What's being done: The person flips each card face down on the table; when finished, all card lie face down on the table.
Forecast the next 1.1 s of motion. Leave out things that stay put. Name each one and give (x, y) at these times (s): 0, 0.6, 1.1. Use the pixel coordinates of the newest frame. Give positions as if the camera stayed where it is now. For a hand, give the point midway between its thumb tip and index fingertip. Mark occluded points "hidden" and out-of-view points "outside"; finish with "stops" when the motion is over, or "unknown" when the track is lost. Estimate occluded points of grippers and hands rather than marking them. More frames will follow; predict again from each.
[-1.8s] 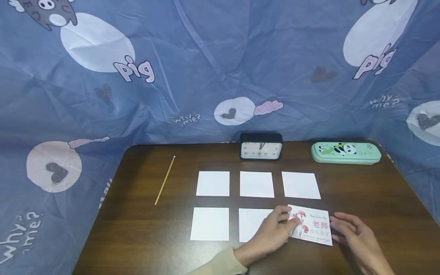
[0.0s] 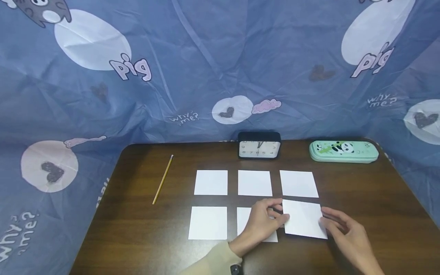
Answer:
left hand: (281, 205) (284, 211) (285, 214)

